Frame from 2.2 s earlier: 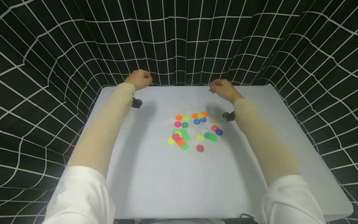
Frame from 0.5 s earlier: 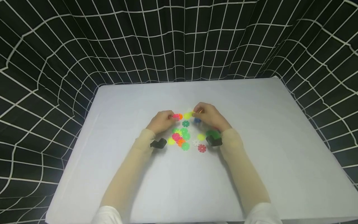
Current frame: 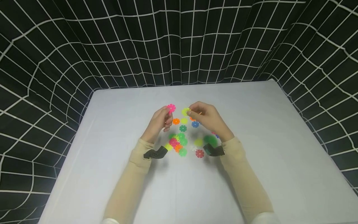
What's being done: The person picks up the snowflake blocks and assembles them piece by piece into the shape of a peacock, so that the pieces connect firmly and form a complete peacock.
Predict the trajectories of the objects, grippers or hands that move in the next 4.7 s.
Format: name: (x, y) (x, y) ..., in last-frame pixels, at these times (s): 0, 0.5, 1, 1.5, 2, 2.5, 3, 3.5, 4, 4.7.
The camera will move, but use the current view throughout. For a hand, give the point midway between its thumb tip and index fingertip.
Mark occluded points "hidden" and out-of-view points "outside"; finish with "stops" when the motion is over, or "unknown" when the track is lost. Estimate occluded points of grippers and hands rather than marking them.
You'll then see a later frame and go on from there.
bright pink snowflake block: (171, 108) (174, 110) (175, 111) (174, 110) (173, 107) (174, 108) (174, 110) (175, 111) (176, 111) (174, 119)
yellow snowflake block: (186, 111) (182, 111) (182, 111) (182, 111) (180, 110) (180, 111) (178, 115) (178, 116) (179, 117) (175, 123)
deep pink snowflake block: (173, 142) (173, 142) (173, 142) (173, 142) (173, 142) (175, 135) (184, 110) (183, 111) (182, 112) (179, 119)
left hand: (173, 113) (176, 115) (178, 116) (177, 115) (175, 113) (176, 112) (176, 112) (176, 112) (177, 113) (175, 120)
right hand: (191, 113) (188, 112) (187, 113) (186, 115) (179, 136) (179, 134) (189, 110) (188, 111) (187, 113) (183, 120)

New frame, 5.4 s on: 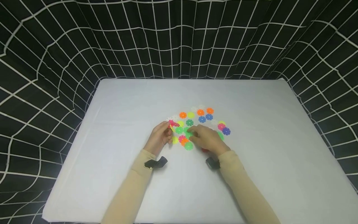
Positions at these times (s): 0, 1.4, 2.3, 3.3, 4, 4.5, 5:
bright pink snowflake block: (171, 123) (182, 135) (184, 137) (180, 133) (180, 136) stops
yellow snowflake block: (171, 128) (180, 141) (181, 142) (178, 138) (174, 139) stops
deep pink snowflake block: (176, 124) (184, 138) (186, 140) (183, 136) (179, 142) stops
light green snowflake block: (189, 134) (188, 132) (188, 136) (186, 133) (185, 140) stops
light green snowflake block: (189, 146) (189, 146) (189, 146) (191, 144) (187, 132) (187, 137) (185, 135)
left hand: (172, 126) (184, 136) (186, 137) (183, 132) stops
right hand: (192, 136) (192, 134) (192, 138) (193, 145) (191, 135) stops

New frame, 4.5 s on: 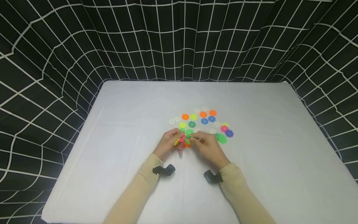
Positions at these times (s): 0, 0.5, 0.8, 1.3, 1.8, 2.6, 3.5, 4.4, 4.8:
bright pink snowflake block: (182, 140) (180, 139) (180, 135) (182, 138) (184, 140) (183, 142) (182, 130) (180, 128) (180, 128)
yellow snowflake block: (177, 142) (175, 141) (174, 138) (176, 139) (178, 141) (178, 142) (184, 134) (185, 131) (184, 131)
deep pink snowflake block: (181, 145) (179, 144) (179, 141) (180, 143) (180, 146) (179, 147) (187, 130) (185, 125) (185, 125)
light green snowflake block: (186, 144) (185, 141) (184, 140) (185, 142) (186, 144) (186, 146) (186, 125) (181, 122) (179, 122)
light green snowflake block: (189, 138) (187, 136) (185, 136) (187, 139) (190, 143) (189, 144) (181, 123) (176, 122) (175, 123)
orange snowflake block: (188, 146) (188, 146) (187, 143) (194, 134) (191, 136) (189, 139) (176, 126) (173, 126) (172, 127)
yellow snowflake block: hidden hidden hidden hidden hidden hidden (206, 138) (209, 137) (198, 129)
right hand: (192, 140) (193, 139) (191, 143) (196, 136) (192, 138) (195, 141) (205, 136) (213, 138) (203, 132)

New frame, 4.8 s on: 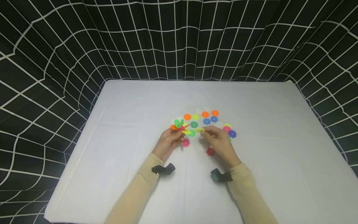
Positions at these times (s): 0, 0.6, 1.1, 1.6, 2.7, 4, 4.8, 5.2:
light green snowflake block: (181, 123) (183, 123) (181, 122) (181, 122) (184, 126) (180, 121) (187, 126) (188, 126)
yellow snowflake block: (200, 130) (196, 131) (195, 132) (194, 133) (194, 135) (191, 132) (192, 139) (193, 141)
bright pink snowflake block: (186, 142) (186, 142) (186, 142) (186, 142) (186, 142) (191, 144) (199, 129) (198, 130)
right hand: (205, 133) (201, 134) (201, 135) (200, 135) (198, 139) (195, 145) (204, 130) (203, 130)

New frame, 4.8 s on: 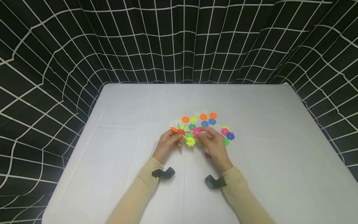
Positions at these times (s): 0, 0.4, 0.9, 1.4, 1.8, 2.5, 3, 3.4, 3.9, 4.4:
deep pink snowflake block: (189, 133) (189, 134) (189, 133) (191, 134) (190, 135) (184, 134) (182, 133) (183, 133) (184, 137) (187, 141)
light green snowflake block: (185, 128) (186, 129) (186, 129) hidden hidden (183, 128) (182, 127) (182, 127) (184, 130) (188, 135)
yellow snowflake block: (190, 141) (191, 143) (190, 143) (192, 143) (192, 144) (183, 143) (181, 142) (182, 142) (182, 146) (182, 150)
bright pink snowflake block: (197, 131) (196, 132) (196, 133) (198, 133) (198, 133) (190, 135) (188, 134) (188, 134) (190, 139) (192, 144)
light green snowflake block: (190, 136) (190, 136) (190, 136) hidden hidden hidden (192, 139) (192, 144) (198, 139) (198, 134)
right hand: (202, 132) (201, 132) (201, 133) (202, 133) (201, 133) (198, 135) (197, 140) (197, 142) (199, 143) (199, 134)

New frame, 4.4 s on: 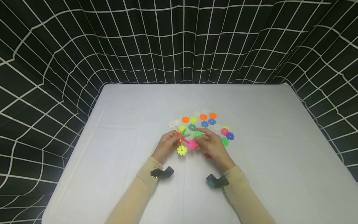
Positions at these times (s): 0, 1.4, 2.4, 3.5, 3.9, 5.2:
bright pink snowflake block: (182, 138) (180, 137) (181, 145) (182, 146) (182, 146) (179, 144)
deep pink snowflake block: (186, 141) (185, 141) (184, 149) (185, 151) (185, 151) (181, 148)
light green snowflake block: (187, 135) (186, 135) (188, 144) (188, 146) (188, 147) (185, 144)
light green snowflake block: (184, 131) (183, 131) (186, 139) (188, 141) (187, 142) (185, 139)
orange snowflake block: (177, 130) (178, 130) (181, 139) (183, 139) (182, 139) (180, 137)
yellow snowflake block: (182, 150) (180, 149) (176, 156) (177, 156) (177, 157) (173, 154)
bright pink snowflake block: (191, 144) (190, 144) (187, 155) (187, 158) (187, 157) (184, 154)
light green snowflake block: (197, 134) (192, 135) (193, 146) (194, 149) (194, 149) (190, 146)
red snowflake block: (208, 155) (208, 155) (208, 155) (208, 155) (208, 155) (205, 148)
left hand: (184, 138) (184, 138) (186, 144) (186, 146) (186, 146) (183, 143)
right hand: (199, 134) (208, 139) (202, 137) (199, 137) (199, 138) (207, 146)

